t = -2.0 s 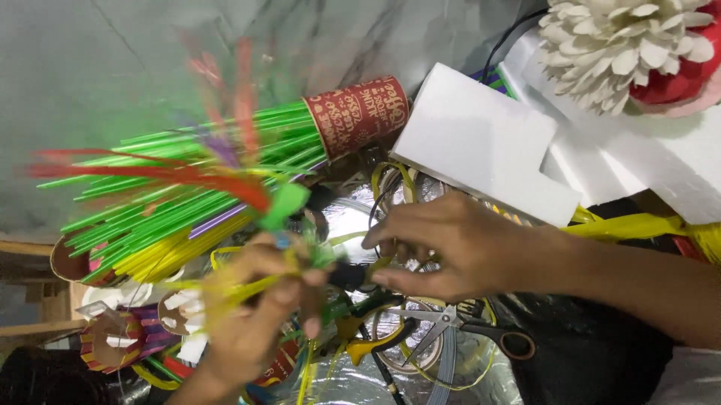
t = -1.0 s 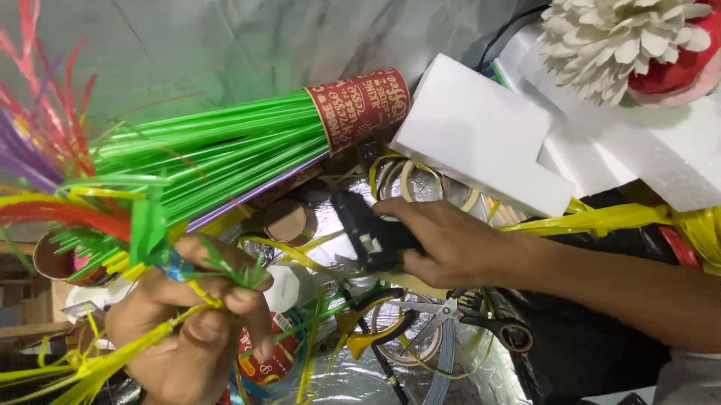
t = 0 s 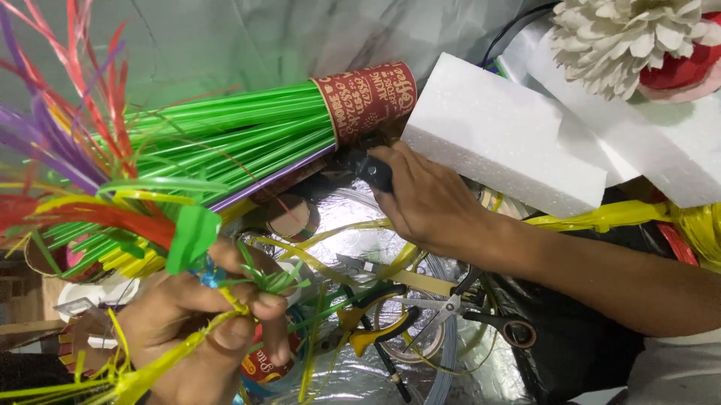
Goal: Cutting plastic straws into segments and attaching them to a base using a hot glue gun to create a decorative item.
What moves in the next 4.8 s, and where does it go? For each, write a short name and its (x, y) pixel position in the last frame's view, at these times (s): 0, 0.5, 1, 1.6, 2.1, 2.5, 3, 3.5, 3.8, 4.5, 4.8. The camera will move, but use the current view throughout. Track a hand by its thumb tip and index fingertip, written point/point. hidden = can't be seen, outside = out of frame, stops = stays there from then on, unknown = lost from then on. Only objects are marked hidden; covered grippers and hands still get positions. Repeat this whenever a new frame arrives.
multicolored shredded straw decoration: (180, 234) (193, 235) (199, 233) (207, 215) (208, 215) (206, 217) (207, 225) (218, 221) (219, 221) (203, 227) (194, 230)
black hot glue gun: (372, 172) (353, 174) (349, 189) (358, 189) (363, 193) (363, 193) (363, 193) (363, 193) (355, 210) (352, 188) (353, 192)
left hand: (245, 325)/(246, 315) (244, 325)/(249, 315) (246, 319)/(263, 308) (255, 296)/(274, 290) (259, 296)/(265, 291) (259, 300)/(263, 295) (257, 308)/(265, 304) (264, 298)/(272, 292) (264, 299)/(272, 292) (253, 310)/(266, 301) (248, 314)/(260, 305)
right hand: (380, 192)/(374, 157) (360, 190)/(367, 148) (353, 223)/(359, 152) (366, 240)/(361, 179) (393, 161)/(380, 166) (372, 151)/(377, 166) (382, 157)/(373, 161) (368, 185)/(368, 177) (359, 260)/(366, 225) (358, 223)/(370, 195) (385, 211)/(378, 205)

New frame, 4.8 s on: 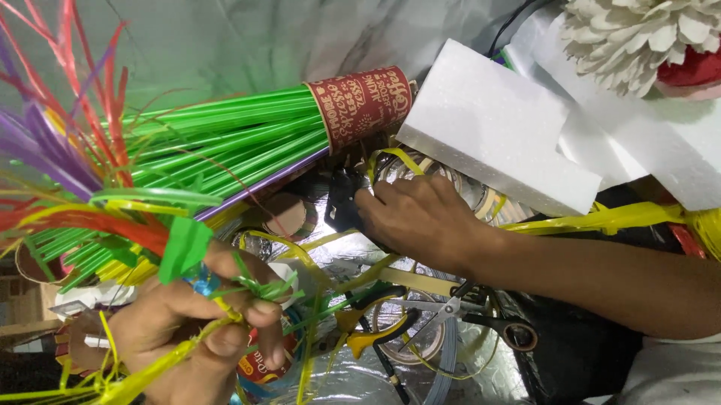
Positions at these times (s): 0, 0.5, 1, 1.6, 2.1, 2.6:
multicolored shredded straw decoration: (176, 244) (169, 244) (163, 255) (155, 254) (159, 253) (176, 256)
black hot glue gun: (344, 202) (349, 204) (354, 189) (355, 194) (368, 194) (378, 193)
left hand: (233, 333)/(247, 321) (227, 339)/(236, 327) (228, 345)/(245, 326) (222, 341)/(233, 326) (226, 337)/(233, 327) (238, 333)/(243, 326)
right hand: (383, 212)/(376, 206) (371, 232)/(376, 213) (369, 221)/(362, 182) (371, 225)/(351, 159) (380, 228)/(347, 168) (376, 207)/(368, 160)

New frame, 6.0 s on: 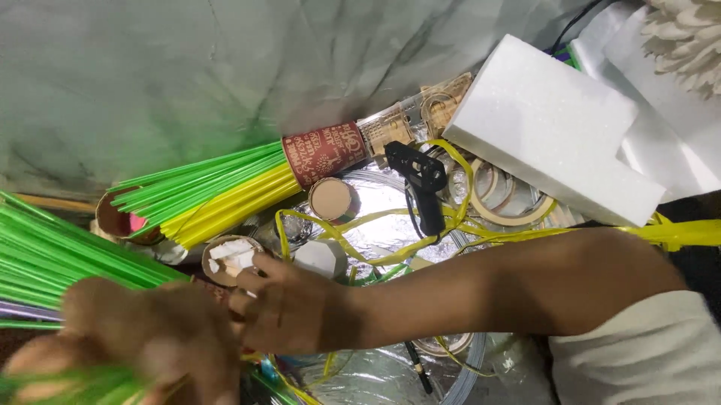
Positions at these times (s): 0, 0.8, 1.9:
multicolored shredded straw decoration: (85, 385) (430, 189) (459, 195)
red paper cup of green and purple straws: (169, 283) (191, 301) (191, 301)
left hand: outside/(133, 399) (434, 241)/(446, 248) (460, 250)/(469, 254)
right hand: (241, 322)/(233, 320) (462, 256)/(455, 229) (479, 238)/(474, 235)

